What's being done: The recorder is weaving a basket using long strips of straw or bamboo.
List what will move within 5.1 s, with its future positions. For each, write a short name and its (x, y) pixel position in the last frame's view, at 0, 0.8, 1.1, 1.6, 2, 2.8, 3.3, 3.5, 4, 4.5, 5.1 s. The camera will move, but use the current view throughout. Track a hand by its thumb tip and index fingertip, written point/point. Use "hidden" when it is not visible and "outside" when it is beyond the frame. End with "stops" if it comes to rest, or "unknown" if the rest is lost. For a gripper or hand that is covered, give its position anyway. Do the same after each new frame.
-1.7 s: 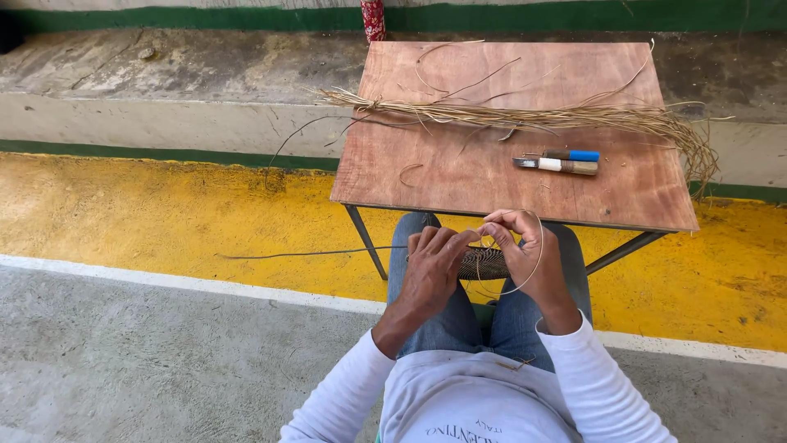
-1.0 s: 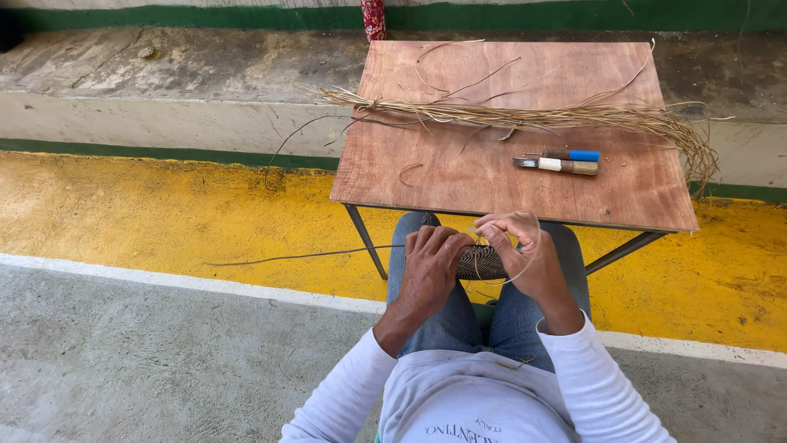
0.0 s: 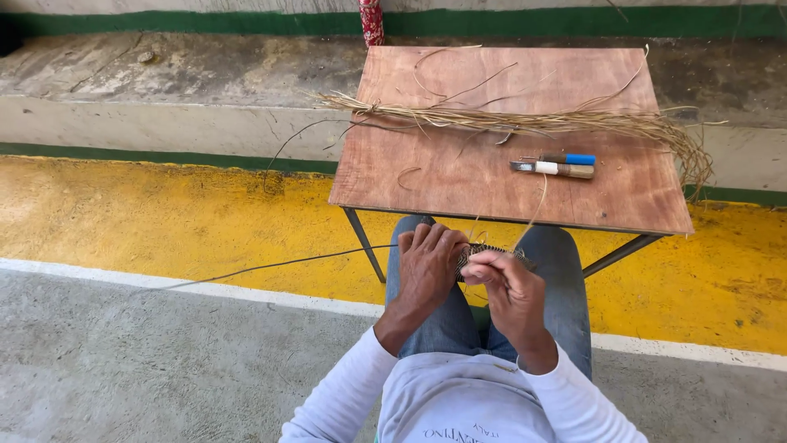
small woven basket piece: (475, 258) (466, 266) (474, 265) (471, 263) (482, 260) (487, 267) (488, 268) (486, 267) (484, 269) (467, 280) (485, 270)
single pale weaving strip: (539, 207) (477, 227) (482, 237) (504, 176) (548, 278) (568, 272) (556, 285) (558, 285) (531, 265) (473, 336) (624, 310)
left hand: (465, 246)/(463, 240) (464, 249)/(462, 244) (461, 254)/(466, 241) (454, 255)/(476, 233) (454, 251)/(473, 230) (473, 259)/(482, 236) (469, 264)/(483, 239) (470, 263)/(485, 239) (469, 276)/(468, 261) (467, 299)/(451, 297) (474, 271)/(478, 258)
right hand: (475, 268)/(474, 260) (472, 267)/(476, 256) (482, 227)/(484, 225) (485, 243)/(488, 234) (558, 277)/(545, 273) (501, 231)/(502, 226) (501, 237)/(503, 230) (497, 242)/(497, 236) (519, 250)/(517, 229) (488, 295)/(494, 287) (496, 277)/(503, 262)

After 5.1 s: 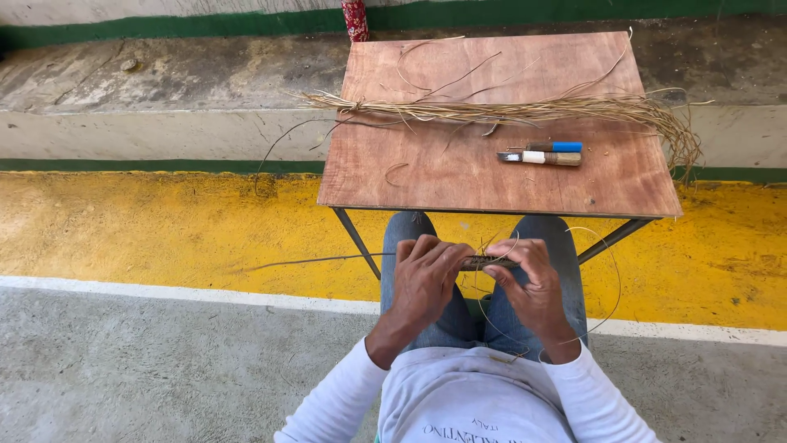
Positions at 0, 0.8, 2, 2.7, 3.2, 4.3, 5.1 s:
single pale weaving strip: (616, 295) (482, 213) hidden (575, 343) (562, 347) (546, 195) (497, 172)
left hand: (465, 264)/(468, 251) (459, 251)/(486, 234) (452, 255)/(472, 239) (461, 253)/(467, 234) (464, 254)/(467, 237) (478, 253)/(489, 237) (471, 251)/(490, 231)
right hand: (487, 268)/(494, 254) (511, 234)/(509, 226) unknown

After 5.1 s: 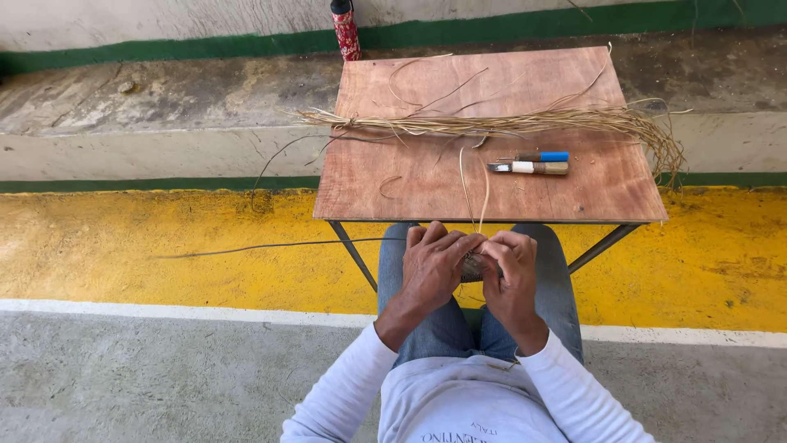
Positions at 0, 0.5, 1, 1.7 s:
single pale weaving strip: (486, 178) (513, 267) (502, 300) (491, 333)
left hand: (463, 257)/(481, 236) (459, 249)/(477, 232) (457, 244)/(455, 233) (453, 255)/(458, 240)
right hand: (482, 254)/(482, 246) (591, 270)/(595, 261) unknown

